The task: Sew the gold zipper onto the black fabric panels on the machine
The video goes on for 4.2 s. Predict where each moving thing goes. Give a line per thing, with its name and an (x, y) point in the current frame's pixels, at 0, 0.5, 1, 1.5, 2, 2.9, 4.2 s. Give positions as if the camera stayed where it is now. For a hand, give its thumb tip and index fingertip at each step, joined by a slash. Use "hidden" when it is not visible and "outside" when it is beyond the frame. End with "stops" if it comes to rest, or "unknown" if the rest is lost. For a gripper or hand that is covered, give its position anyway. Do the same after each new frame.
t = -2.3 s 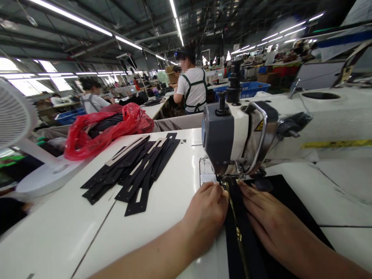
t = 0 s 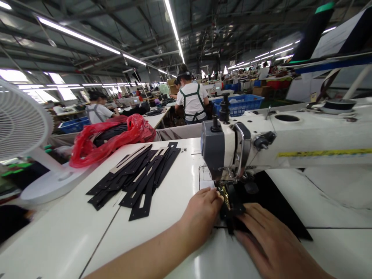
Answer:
black fabric panel with gold zipper: (250, 203) (245, 205) (247, 204) (251, 207) (249, 199) (241, 187) (239, 188)
left hand: (221, 205)/(226, 202) (220, 215)/(228, 204) (226, 213)/(230, 209) (227, 228)/(232, 224) (226, 213)/(228, 213) (219, 199)/(221, 200) (218, 199)/(221, 200)
right hand: (240, 228)/(232, 214) (235, 193)/(231, 197) (234, 182)/(234, 187) (249, 236)/(231, 227) (244, 217)/(226, 214) (237, 197)/(229, 201) (238, 192)/(232, 196)

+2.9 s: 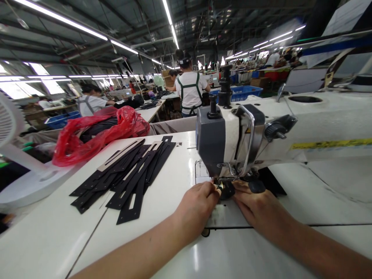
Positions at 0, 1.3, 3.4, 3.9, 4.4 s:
black fabric panel with gold zipper: (241, 184) (239, 184) (281, 209) (272, 221) (265, 230)
left hand: (217, 198)/(219, 198) (217, 197)/(219, 197) (209, 229)/(224, 227) unknown

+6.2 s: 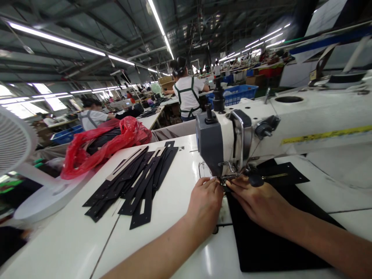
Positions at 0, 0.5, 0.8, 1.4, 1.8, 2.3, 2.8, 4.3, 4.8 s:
black fabric panel with gold zipper: (270, 213) (271, 214) (269, 210) (253, 212) (255, 239) (270, 248) (277, 245) (271, 228) (267, 233)
left hand: (225, 192)/(224, 193) (222, 191)/(225, 193) (222, 188)/(224, 191) (224, 200)/(224, 199) (219, 215)/(225, 208) (236, 201)/(240, 195) (242, 208)/(245, 203) (226, 211)/(226, 215) (224, 207)/(224, 210)
right hand: (236, 192)/(226, 188) (238, 190)/(228, 188) (237, 188)/(229, 188) (256, 221)/(251, 196) outside/(260, 267) (291, 219)/(287, 229) (307, 225)/(295, 228) unknown

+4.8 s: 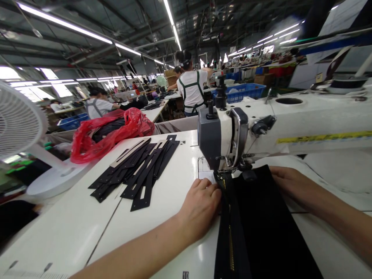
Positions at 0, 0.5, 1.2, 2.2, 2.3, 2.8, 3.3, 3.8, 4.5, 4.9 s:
black fabric panel with gold zipper: (256, 225) (254, 220) (255, 224) (255, 228) (255, 229) (254, 223) (255, 218) (257, 215) (247, 200) (243, 193)
left hand: (218, 200)/(218, 203) (219, 205)/(219, 207) (220, 204)/(220, 206) (223, 201)/(228, 198) (224, 201)/(227, 199) (223, 198)/(227, 196) (220, 200)/(228, 192) (224, 215)/(230, 211) (222, 194)/(223, 194) (220, 191)/(223, 190)

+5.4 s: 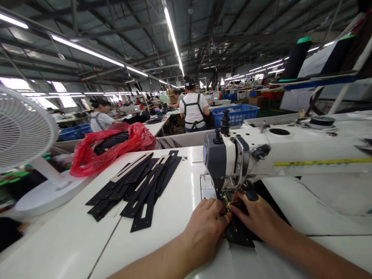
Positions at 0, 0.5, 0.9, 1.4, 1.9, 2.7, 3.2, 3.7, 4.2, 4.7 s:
black fabric panel with gold zipper: (245, 215) (248, 215) (245, 204) (244, 207) (253, 219) (248, 215) (248, 214) (247, 210) stops
left hand: (226, 225)/(233, 217) (222, 223)/(231, 215) (217, 214)/(221, 213) (223, 219)/(223, 221) (224, 234)/(226, 229) (226, 223)/(229, 217) (227, 220)/(230, 217) (227, 216)/(229, 213) (225, 225)/(232, 221) (227, 223)/(231, 221)
right hand: (233, 201)/(234, 204) (233, 196)/(234, 197) (241, 226)/(231, 216) (247, 234)/(231, 224) (257, 188)/(269, 192) (242, 219)/(230, 209) (242, 219)/(230, 209) (241, 212)/(228, 205) (248, 231)/(229, 220) (246, 225)/(228, 216)

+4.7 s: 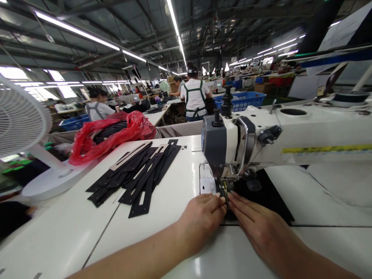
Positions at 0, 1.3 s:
black fabric panel with gold zipper: (247, 198) (239, 187)
left hand: (226, 211)/(230, 210) (222, 198)/(223, 200)
right hand: (246, 214)/(227, 205) (246, 194)/(227, 190)

